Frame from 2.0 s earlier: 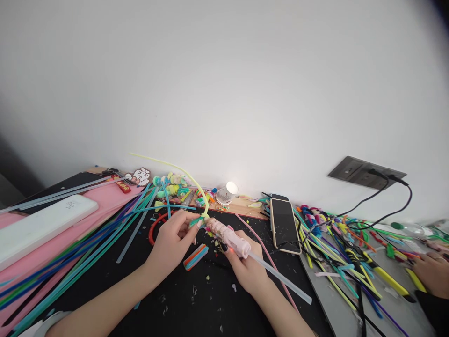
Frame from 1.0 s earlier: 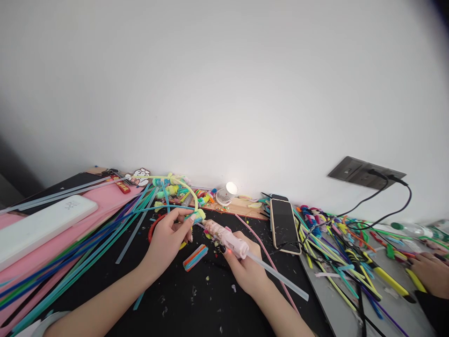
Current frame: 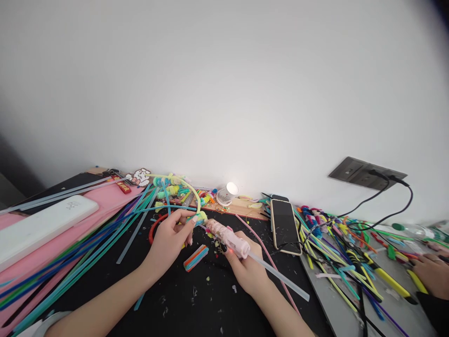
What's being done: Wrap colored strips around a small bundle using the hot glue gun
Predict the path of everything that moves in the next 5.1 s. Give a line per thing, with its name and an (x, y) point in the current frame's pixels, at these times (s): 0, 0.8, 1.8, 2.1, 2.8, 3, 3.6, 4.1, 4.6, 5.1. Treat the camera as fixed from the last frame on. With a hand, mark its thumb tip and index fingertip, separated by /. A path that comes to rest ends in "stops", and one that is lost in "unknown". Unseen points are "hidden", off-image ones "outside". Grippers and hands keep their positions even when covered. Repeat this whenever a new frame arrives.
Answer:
pink hot glue gun: (229, 239) (227, 240) (228, 240) (226, 240) (227, 232) stops
small teal bundle with yellow pipe cleaner: (200, 218) (199, 218) (200, 218) (199, 218) (202, 218) (206, 223) (214, 234) (211, 227) stops
left hand: (198, 218)/(196, 218) (198, 215)/(196, 216) (198, 214)/(196, 216) (197, 214)/(196, 215) (197, 218)/(197, 217) (200, 226)/(203, 224) (206, 237)/(216, 232) (203, 233)/(210, 224) (203, 232)/(205, 232) (204, 232)/(208, 226)
right hand: (228, 246)/(228, 251) (227, 248)/(228, 253) (228, 248)/(228, 252) (227, 249)/(229, 254) (234, 244)/(234, 233) (232, 246)/(232, 228) (231, 243)/(227, 246) (231, 245)/(225, 249) stops

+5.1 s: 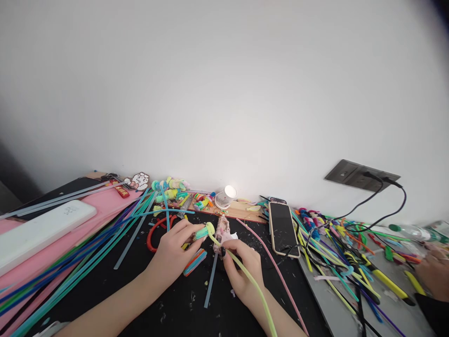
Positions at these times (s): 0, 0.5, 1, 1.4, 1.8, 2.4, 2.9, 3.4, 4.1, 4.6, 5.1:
small teal bundle with yellow pipe cleaner: (207, 230) (208, 232) (211, 234) (214, 234) (214, 234) (214, 233) (216, 244) (214, 252) (225, 276) (221, 257) (218, 245)
left hand: (202, 236)/(206, 229) (204, 236)/(207, 232) (207, 239)/(210, 234) (212, 238)/(212, 231) (211, 237)/(213, 232) (207, 237)/(211, 231) (211, 244)/(211, 239) (207, 250)/(212, 247) (215, 273)/(225, 278) (209, 259)/(223, 259) (205, 249)/(218, 245)
right hand: (228, 252)/(222, 252) (229, 253)/(226, 264) (229, 246)/(233, 268) (230, 247)/(231, 265) (228, 248)/(218, 264) (226, 252)/(214, 264) (228, 255)/(217, 267) (235, 253)/(231, 274) (232, 245)/(233, 264) (239, 246)/(231, 252) (238, 245)/(227, 250)

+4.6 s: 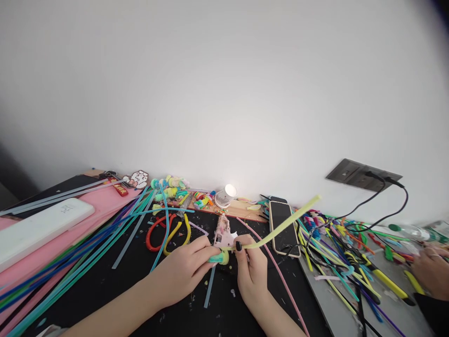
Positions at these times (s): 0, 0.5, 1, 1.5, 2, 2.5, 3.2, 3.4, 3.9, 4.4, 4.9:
small teal bundle with yellow pipe cleaner: (222, 257) (219, 245) (216, 237) (215, 234) (221, 253) (224, 265) (222, 254) (221, 251) (220, 249) (216, 238) (210, 230)
left hand: (209, 260)/(224, 259) (205, 249)/(218, 245) (202, 243)/(211, 246) (202, 242)/(211, 248) (209, 254)/(218, 262) (212, 263)/(227, 273) (210, 255)/(224, 263) (209, 252)/(223, 259) (207, 252)/(224, 255) (206, 245)/(218, 245) (201, 236)/(207, 235)
right hand: (240, 246)/(232, 253) (239, 245)/(228, 250) (237, 248)/(227, 255) (236, 251)/(229, 258) (240, 246)/(233, 257) (246, 237)/(239, 249) (242, 242)/(233, 254) (239, 244)/(231, 254) (234, 246)/(227, 258) (232, 247)/(221, 255) (223, 243)/(214, 254)

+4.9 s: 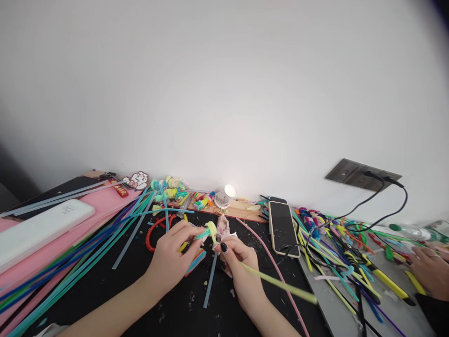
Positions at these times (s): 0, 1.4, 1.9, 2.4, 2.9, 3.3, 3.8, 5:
small teal bundle with yellow pipe cleaner: (209, 230) (224, 272) (221, 272) (214, 244) (209, 231) (210, 231) (211, 235) (213, 256)
left hand: (199, 236)/(205, 235) (221, 270)/(218, 265) (217, 275)/(212, 277) (213, 250)/(207, 255) (206, 232)/(200, 236) (206, 233)/(199, 234) (206, 238)/(203, 238) (217, 256)/(209, 248)
right hand: (221, 243)/(213, 254) (223, 240)/(227, 249) (230, 244)/(224, 247) (225, 251)/(215, 253) (225, 256)/(214, 255) (226, 252)/(221, 260) (221, 247)/(218, 258) (225, 253)/(217, 258)

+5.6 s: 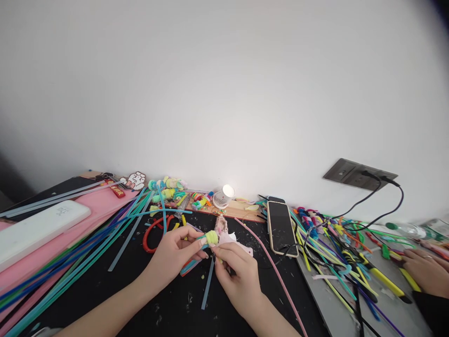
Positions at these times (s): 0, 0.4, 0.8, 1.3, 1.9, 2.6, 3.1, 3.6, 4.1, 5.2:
pink hot glue gun: (222, 233) (222, 233) (222, 233) (222, 233) (222, 233) (222, 233) (221, 236) (226, 235) (221, 246) (221, 244)
small teal bundle with yellow pipe cleaner: (210, 239) (209, 237) (212, 243) (213, 245) (216, 242) (213, 241) (204, 226) (196, 217) stops
left hand: (210, 240)/(204, 241) (208, 237)/(204, 237) (209, 239)/(206, 241) (211, 239)/(206, 248) (210, 249)/(215, 244) (208, 244)/(210, 240) (199, 227)/(198, 224) (188, 220)/(190, 217) stops
right hand: (219, 257)/(206, 252) (212, 254)/(208, 256) (212, 254)/(211, 261) (213, 257)/(217, 232) (215, 253)/(216, 235) (214, 257)/(217, 229) (232, 248)/(232, 226) (229, 246)/(228, 234) (218, 256)/(220, 256) (220, 255)/(223, 258)

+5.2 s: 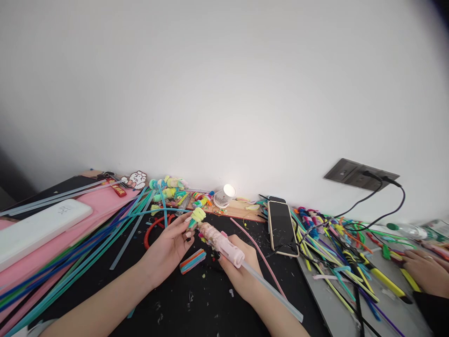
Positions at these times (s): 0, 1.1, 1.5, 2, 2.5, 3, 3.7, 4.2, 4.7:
small teal bundle with yellow pipe cleaner: (197, 216) (200, 220) (212, 236) (213, 237) (213, 235) (214, 236) (215, 237) (215, 239) (217, 240)
left hand: (190, 219)/(192, 214) (195, 221)/(195, 214) (209, 239)/(210, 231) (210, 237)/(209, 231) (210, 236)/(209, 229) (209, 235)/(210, 231) (210, 235)/(208, 238) (210, 235)/(209, 240) (211, 235)/(209, 244)
right hand: (221, 254)/(224, 257) (230, 253)/(228, 235) (222, 250)/(219, 260) (219, 249)/(216, 258) (216, 246)/(216, 257) (215, 245)/(217, 258) (216, 246)/(221, 257) (218, 248)/(222, 230) (218, 249)/(220, 230)

